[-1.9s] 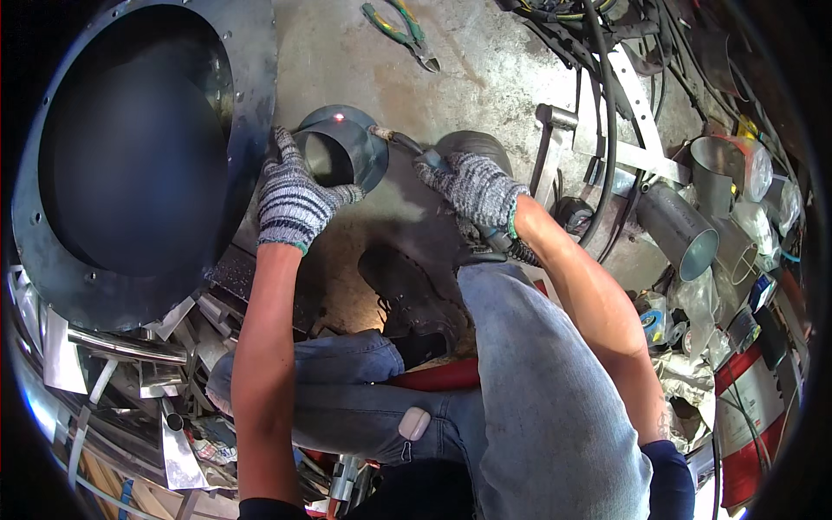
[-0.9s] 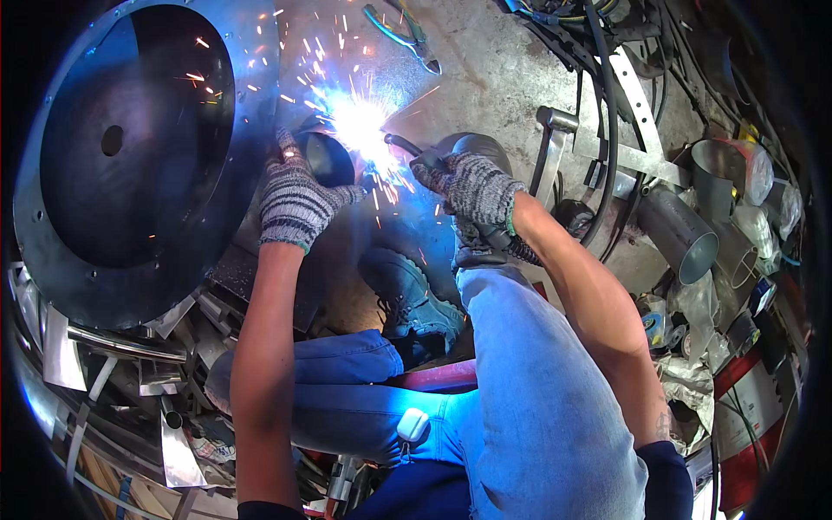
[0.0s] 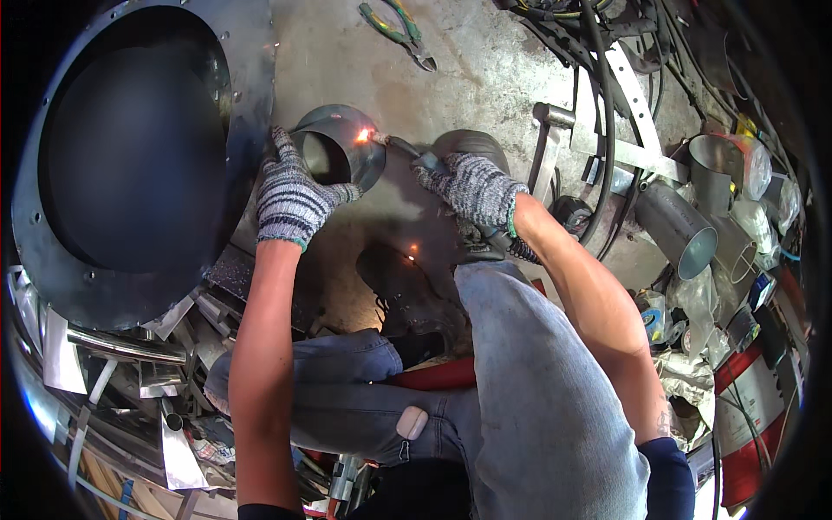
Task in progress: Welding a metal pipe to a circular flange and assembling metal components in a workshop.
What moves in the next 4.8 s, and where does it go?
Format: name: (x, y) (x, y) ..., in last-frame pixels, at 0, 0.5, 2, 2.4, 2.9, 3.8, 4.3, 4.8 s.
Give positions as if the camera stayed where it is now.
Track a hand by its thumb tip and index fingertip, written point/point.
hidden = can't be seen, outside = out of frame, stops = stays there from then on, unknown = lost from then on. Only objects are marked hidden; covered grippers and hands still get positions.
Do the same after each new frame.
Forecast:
small flanged steel pipe: (337, 149) (334, 151) (328, 153) (336, 149) (322, 155) (224, 343) (209, 372) (208, 391)
welding torch: (430, 161) (428, 162) (435, 161) (449, 155) (485, 161) stops
left hand: (350, 192)/(273, 129) (347, 194)/(270, 130) (342, 191)/(274, 135) (343, 191)/(270, 123) (333, 192)/(256, 146) (219, 368)/(220, 330) (211, 401)/(200, 332) (283, 401)/(175, 384)
right hand: (420, 181)/(439, 188) (417, 174)/(440, 190) (426, 179)/(447, 180) (437, 174)/(454, 154) (507, 189)/(526, 159) unknown

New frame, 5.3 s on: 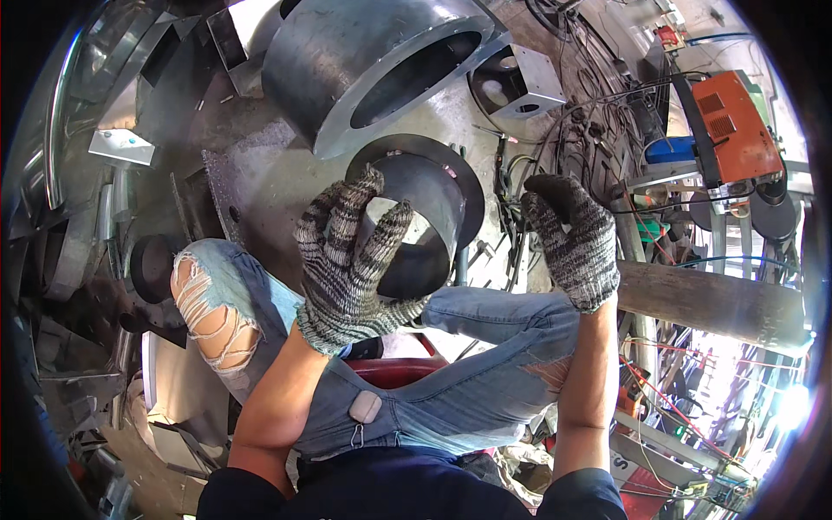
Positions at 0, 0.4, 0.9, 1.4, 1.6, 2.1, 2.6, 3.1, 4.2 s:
small flanged steel pipe: (415, 212) (420, 212) (431, 220) (373, 203) (389, 203) (424, 233) (401, 221) (400, 216) (413, 219)
left hand: (423, 287)/(411, 207) (429, 298)/(422, 240) (430, 299)/(448, 290) (323, 215)/(321, 182) (306, 210)/(352, 189) (332, 218)/(406, 203) (349, 209)/(396, 215) (344, 211)/(394, 222) (389, 225)/(378, 196)
right hand: (530, 201)/(532, 185) (541, 195)/(542, 181) (547, 195)/(547, 183) (552, 194)/(549, 181) (550, 194)/(548, 181) (550, 204)/(558, 162) (532, 190)/(548, 160) (540, 192)/(557, 162) (537, 200)/(547, 178)

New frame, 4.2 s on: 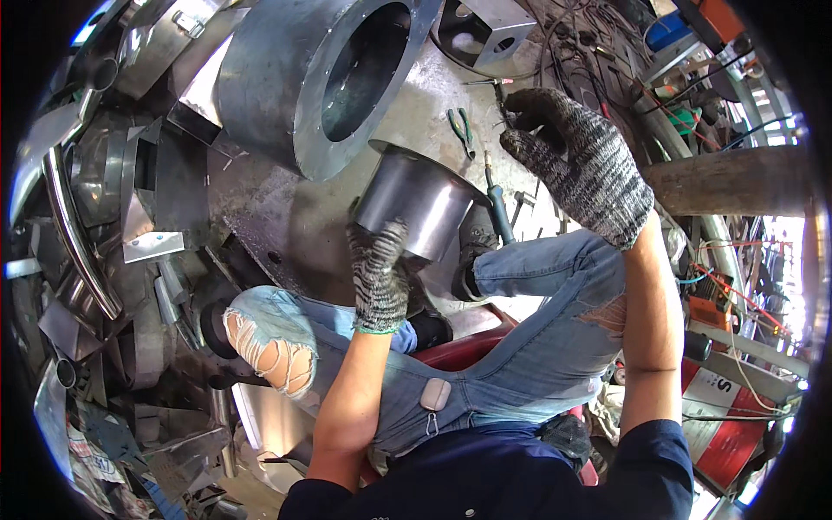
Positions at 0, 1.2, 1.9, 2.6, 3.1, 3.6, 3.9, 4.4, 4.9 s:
small flanged steel pipe: (417, 203) (439, 216) (473, 280) (446, 235) (443, 234) (439, 216) (440, 217) (411, 240) (407, 239)
left hand: (391, 219)/(379, 194) (459, 295)/(426, 239) (409, 300)/(372, 245) (411, 253)/(364, 210) (401, 225)/(380, 213) (358, 218)/(373, 199) (362, 226)/(383, 194) (331, 251)/(366, 208) (325, 255)/(361, 207)
right hand: (509, 136)/(517, 108) (524, 122)/(518, 109) (557, 93)/(542, 98) (552, 96)/(540, 98) (545, 102)/(540, 99) (539, 103)/(534, 102) (521, 129)/(510, 120) (494, 192)/(497, 203) (520, 148)/(522, 183)

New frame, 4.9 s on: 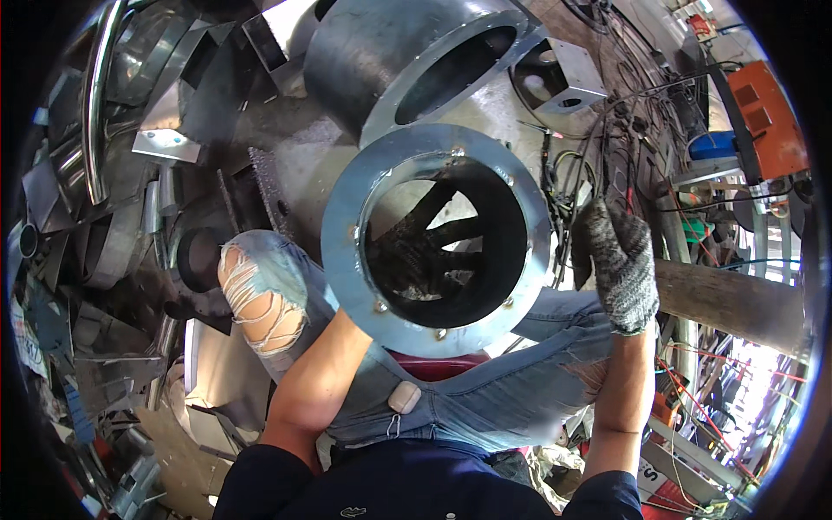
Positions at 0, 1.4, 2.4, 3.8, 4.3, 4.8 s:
small flanged steel pipe: (435, 242) (446, 201) (385, 198) (323, 182) stops
large steel blower housing: (419, 65) (419, 65) (419, 65) (419, 65) (457, 55) (434, 56)
left hand: (362, 226)/(410, 195) (441, 246)/(382, 163) (372, 188)/(340, 174) (345, 115)/(334, 114) outside outside/(329, 7)
right hand: (587, 207)/(571, 234) (581, 195)/(584, 176) (626, 205)/(624, 184) (573, 230)/(582, 212) (493, 285)/(495, 260) (493, 307)/(486, 277)

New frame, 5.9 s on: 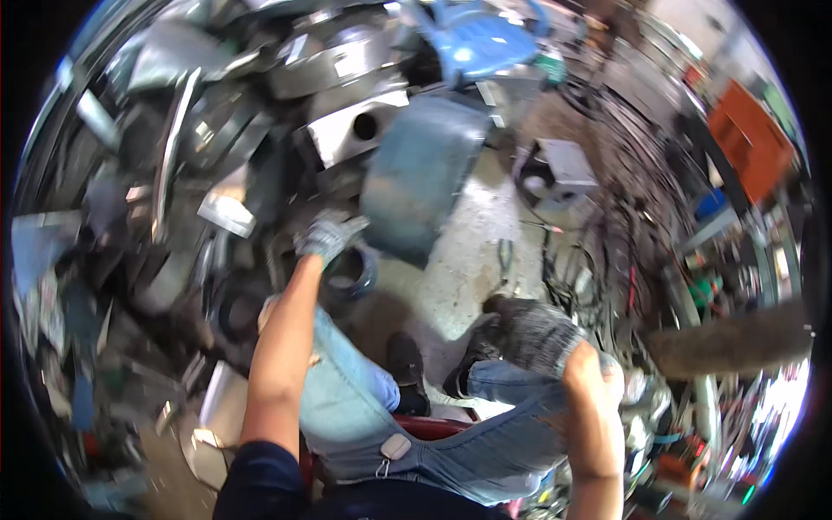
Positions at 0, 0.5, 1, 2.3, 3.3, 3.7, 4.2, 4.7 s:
large round flange plate with collar: (239, 316) (239, 316) (239, 316) (184, 237) (470, 203) (470, 261) (489, 280) (528, 264)
left hand: (377, 223)/(356, 215) (268, 233)/(269, 239) (256, 334)/(270, 342) (181, 308)/(182, 317) (365, 186)/(387, 156) (445, 245)/(471, 227) (528, 262)/(517, 254) (389, 148)/(362, 142)
right hand: (490, 333)/(498, 311) (509, 330)/(508, 306) (500, 326)/(497, 308) (428, 305)/(421, 270) (601, 239)/(611, 232) (515, 276)/(514, 265) (529, 270)/(530, 249) (565, 273)/(577, 245)

